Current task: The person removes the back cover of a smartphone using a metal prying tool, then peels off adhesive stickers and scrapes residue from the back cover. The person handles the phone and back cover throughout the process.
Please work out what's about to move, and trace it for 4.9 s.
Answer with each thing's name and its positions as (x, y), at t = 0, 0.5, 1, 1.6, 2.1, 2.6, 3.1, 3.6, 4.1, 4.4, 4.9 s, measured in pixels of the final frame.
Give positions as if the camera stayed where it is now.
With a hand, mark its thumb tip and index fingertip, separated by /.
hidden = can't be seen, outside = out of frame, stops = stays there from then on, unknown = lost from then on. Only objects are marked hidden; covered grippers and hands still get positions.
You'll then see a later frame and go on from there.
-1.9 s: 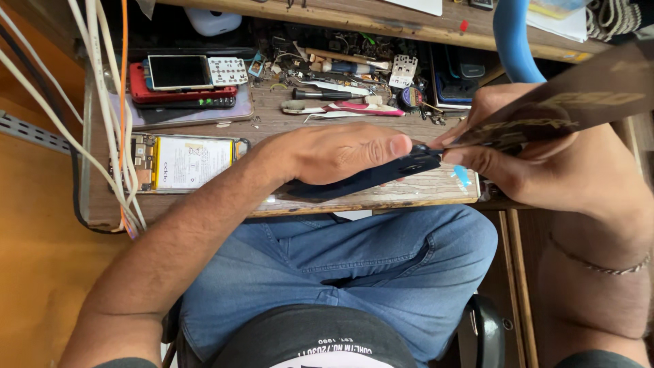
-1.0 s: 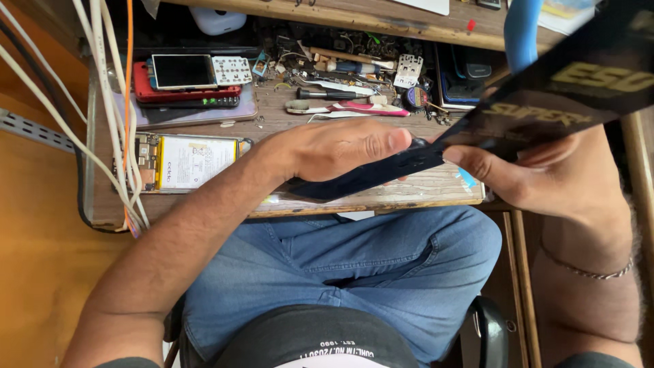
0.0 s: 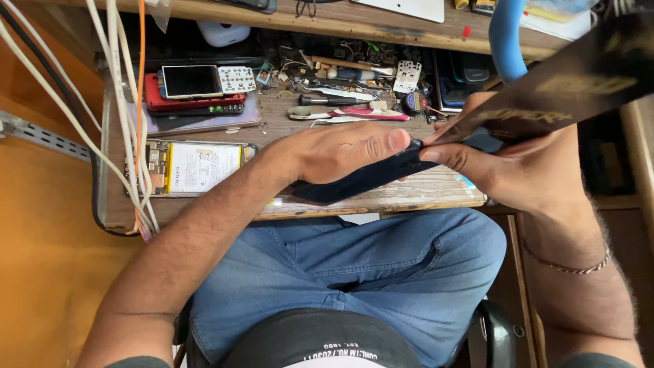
dark smartphone body: (360, 172) (353, 173) (358, 172) (356, 171) (359, 154) (351, 122) (359, 156) (331, 172) (331, 190) stops
dark phone back cover: (364, 178) (359, 177) (363, 178) (361, 177) (365, 158) (353, 122) (362, 157) (332, 180) (334, 195) stops
black card with gold print: (557, 90) (519, 176) (531, 184) (526, 164) (530, 199) (405, 192) (360, 199) stops
left hand: (398, 135)/(410, 149) (394, 129)/(400, 146) (397, 138)/(407, 171) (394, 134)/(402, 170) (375, 105)/(399, 149) (308, 35)/(402, 71) (351, 87)/(400, 130) (370, 171)/(374, 161) (374, 177)/(356, 184) (378, 180)/(354, 185) (377, 182)/(354, 188)
right hand: (431, 149)/(454, 132) (423, 155)/(433, 134) (431, 156)/(437, 142) (428, 149)/(430, 131) (449, 181)/(458, 174) (422, 210)/(424, 182) (391, 162)/(406, 151) (388, 152)/(400, 139) (403, 150)/(408, 135) (402, 153)/(409, 141) (401, 154)/(405, 144)

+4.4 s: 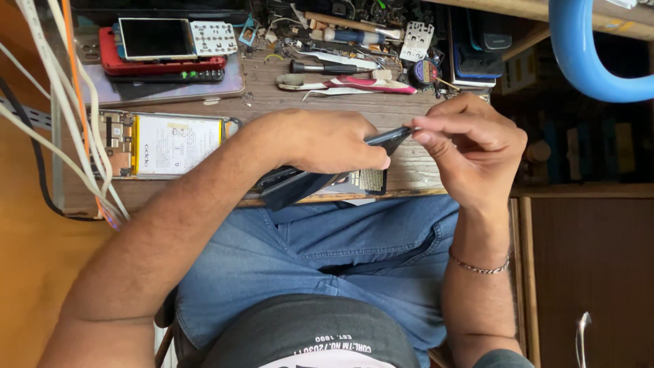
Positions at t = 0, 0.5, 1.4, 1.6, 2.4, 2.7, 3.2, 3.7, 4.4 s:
dark smartphone body: (332, 172) (328, 173) (327, 172) (327, 172) (327, 177) (325, 176) (323, 177) stops
thin metal prying tool: (419, 129) (418, 133) (416, 133) (417, 132) (423, 127) (412, 131) (411, 137) (408, 140) (418, 132)
left hand: (384, 163)/(357, 165) (384, 164)/(357, 169) (382, 162)/(355, 169) (379, 165)/(355, 170) (386, 172)/(352, 165) (386, 171)/(355, 169) (381, 170)/(352, 170) (378, 169)/(344, 165) (383, 178)/(344, 166)
right hand: (414, 133)/(424, 119) (413, 134)/(420, 123) (411, 129)/(416, 117) (408, 127)/(411, 120) (406, 137)/(411, 121) (404, 133)/(412, 121) (409, 134)/(417, 127) (406, 136)/(413, 134) (404, 148)/(404, 131)

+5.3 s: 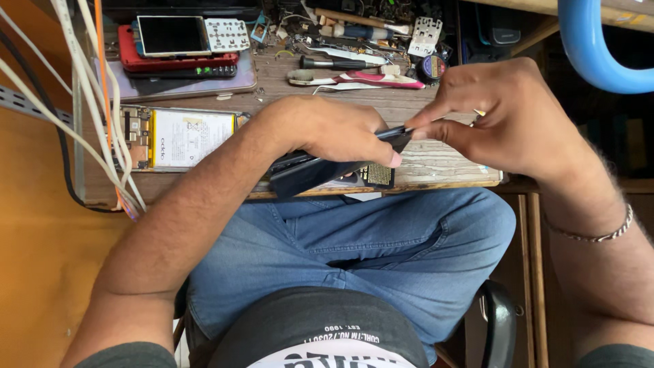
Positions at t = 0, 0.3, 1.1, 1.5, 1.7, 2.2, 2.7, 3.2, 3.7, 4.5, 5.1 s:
dark smartphone body: (332, 165) (330, 164) (334, 163) (336, 162) (339, 163) (404, 85) (464, 71) (468, 96) (479, 98) (471, 95) (460, 110)
dark phone back cover: (337, 171) (336, 171) (341, 169) (341, 169) (344, 169) (426, 80) (485, 78) (473, 124) (487, 127) (480, 117) (461, 125)
thin metal prying tool: (413, 129) (411, 132) (436, 116) (438, 119) (451, 118) (486, 101) (534, 76) (541, 80) (549, 84) (528, 87) (515, 89)
left hand: (397, 163)/(359, 160) (393, 166)/(354, 157) (395, 173)/(365, 163) (399, 171)/(367, 161) (404, 168)/(372, 159) (469, 112)/(449, 66) (529, 144)/(525, 0) (511, 187)/(513, 27) (517, 186)/(518, 35) (525, 179)/(510, 35) (534, 175)/(502, 67)
right hand: (429, 132)/(415, 123) (418, 138)/(410, 125) (430, 129)/(426, 119) (429, 125)/(429, 114) (438, 126)/(443, 115) (459, 102)/(464, 92) (503, 83)/(541, 8) (494, 99)/(526, 58) (518, 90)/(532, 79) (506, 111)/(549, 68) (476, 108)/(512, 78)

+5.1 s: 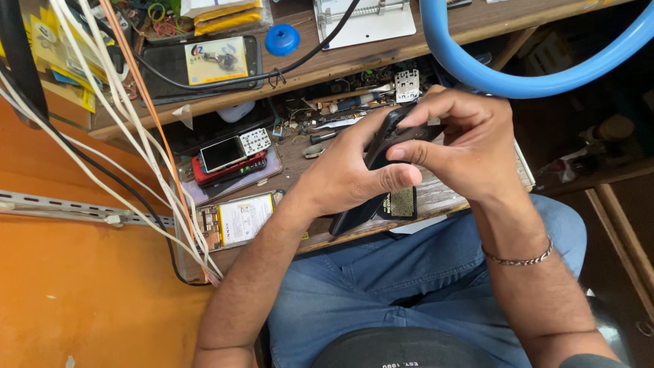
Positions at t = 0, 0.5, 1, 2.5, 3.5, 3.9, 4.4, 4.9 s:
dark smartphone body: (376, 155) (374, 158) (364, 163) (336, 195) (334, 201) (345, 145) (359, 135) (341, 181)
dark phone back cover: (384, 164) (381, 166) (381, 185) (354, 200) (348, 206) (369, 141) (380, 140) (432, 152)
thin metal prying tool: (413, 130) (409, 148) hidden hidden hidden hidden hidden hidden
left hand: (415, 183)/(413, 116) (401, 179)/(408, 150) (352, 111)/(404, 145) (388, 173)/(389, 185) (392, 182)/(388, 184) (393, 147)/(396, 126) (413, 149)/(392, 112) (345, 146)/(363, 146)
right hand: (393, 150)/(408, 124) (399, 158)/(417, 147) (406, 159)/(421, 133) (379, 200)/(374, 148) (376, 194)/(385, 150) (350, 219)/(394, 129) (368, 205)/(397, 132) (451, 166)/(435, 127)

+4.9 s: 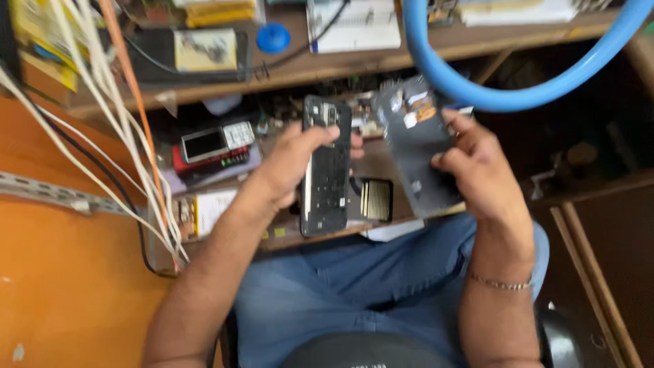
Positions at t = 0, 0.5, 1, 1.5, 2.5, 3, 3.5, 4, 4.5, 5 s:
dark smartphone body: (326, 169) (342, 173) (340, 187) (341, 188) (341, 188) (341, 188) hidden hidden hidden hidden
dark phone back cover: (421, 145) (402, 135) (390, 131) (388, 128) (377, 94) (356, 162) (360, 176) (358, 177) (359, 179) (354, 181)
left hand: (333, 132)/(352, 133) (349, 145)/(352, 130) (348, 163)/(325, 136) (345, 154)/(327, 130) (337, 173)/(305, 122) (337, 163)/(339, 159) (348, 157)/(348, 160) stops
right hand: (439, 161)/(427, 119) (417, 154)/(411, 112) (406, 150)/(402, 110) (399, 150)/(399, 115) (390, 157)/(390, 128) (369, 180)/(361, 153) (367, 170)/(366, 158) (364, 170)/(363, 158) (362, 171)/(363, 162) (358, 173)/(358, 160)

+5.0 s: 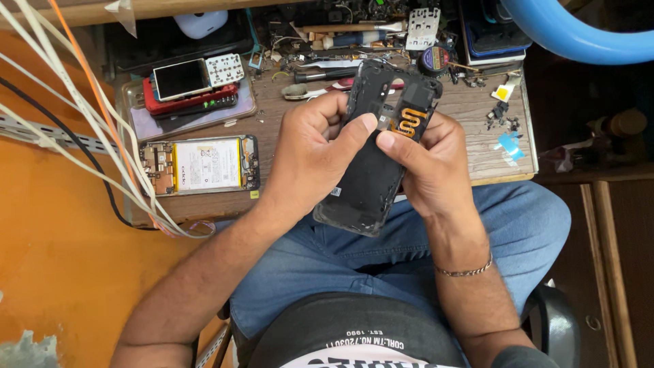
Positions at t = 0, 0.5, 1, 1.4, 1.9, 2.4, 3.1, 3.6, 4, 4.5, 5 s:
left hand: (370, 120)/(370, 125) (373, 112)/(378, 120) (375, 116)/(379, 124) (372, 115)/(377, 122) (366, 112)/(370, 118) (371, 114)/(380, 114) stops

